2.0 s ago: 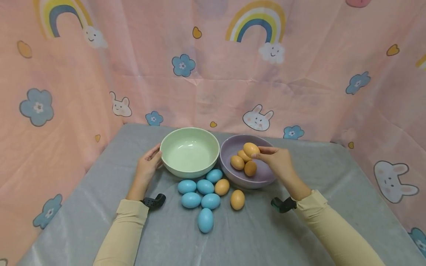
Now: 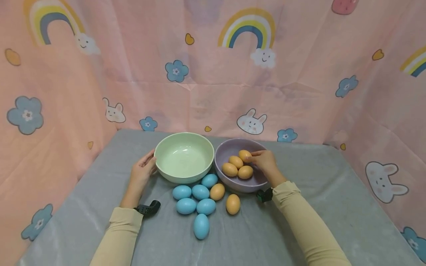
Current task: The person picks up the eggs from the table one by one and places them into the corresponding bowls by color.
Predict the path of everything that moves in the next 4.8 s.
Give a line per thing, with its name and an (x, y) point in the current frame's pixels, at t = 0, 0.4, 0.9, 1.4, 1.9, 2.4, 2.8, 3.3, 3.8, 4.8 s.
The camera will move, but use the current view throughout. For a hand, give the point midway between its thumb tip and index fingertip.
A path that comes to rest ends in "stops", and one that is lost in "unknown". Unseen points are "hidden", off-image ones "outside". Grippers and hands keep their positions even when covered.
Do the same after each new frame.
right hand: (254, 156) (253, 157) (251, 158) (253, 155) (245, 184) (247, 199) (244, 203) (242, 201) (240, 201) (237, 201)

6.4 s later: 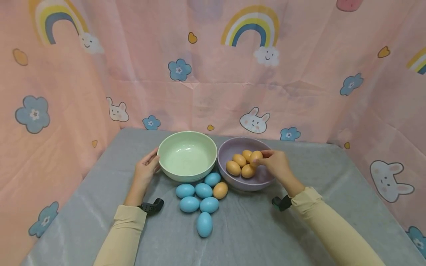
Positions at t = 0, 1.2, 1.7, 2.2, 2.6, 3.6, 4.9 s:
right hand: (263, 156) (259, 160) (259, 157) (245, 173) (236, 189) (232, 194) (230, 190)

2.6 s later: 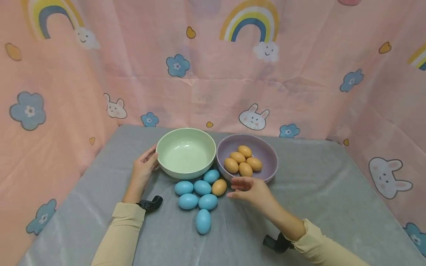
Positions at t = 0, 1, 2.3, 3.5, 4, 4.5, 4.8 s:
orange egg: (219, 187) (219, 187) (219, 187) (218, 189) (218, 189) (225, 194) (227, 192)
right hand: (235, 186) (231, 191) (229, 187) (226, 185) (227, 187) (233, 190) (235, 188)

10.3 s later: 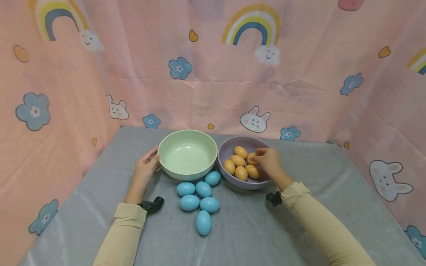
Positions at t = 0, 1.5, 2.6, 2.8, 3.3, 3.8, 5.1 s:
blue egg: (210, 205) (210, 205) (210, 205) (210, 204) (210, 204) (212, 195) (189, 153)
right hand: (258, 155) (224, 193) (219, 202) (218, 203) (217, 202) (219, 194) (196, 152)

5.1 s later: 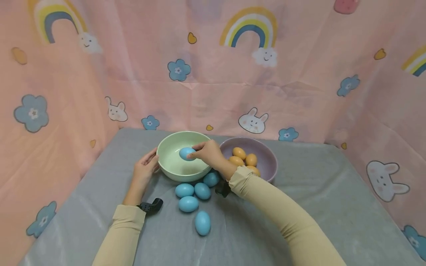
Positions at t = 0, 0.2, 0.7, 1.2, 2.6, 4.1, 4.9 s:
blue egg: (188, 154) (186, 154) (183, 158) (184, 161) stops
right hand: (195, 153) (194, 152) (190, 157) (191, 161) (200, 173) (207, 215) (206, 216)

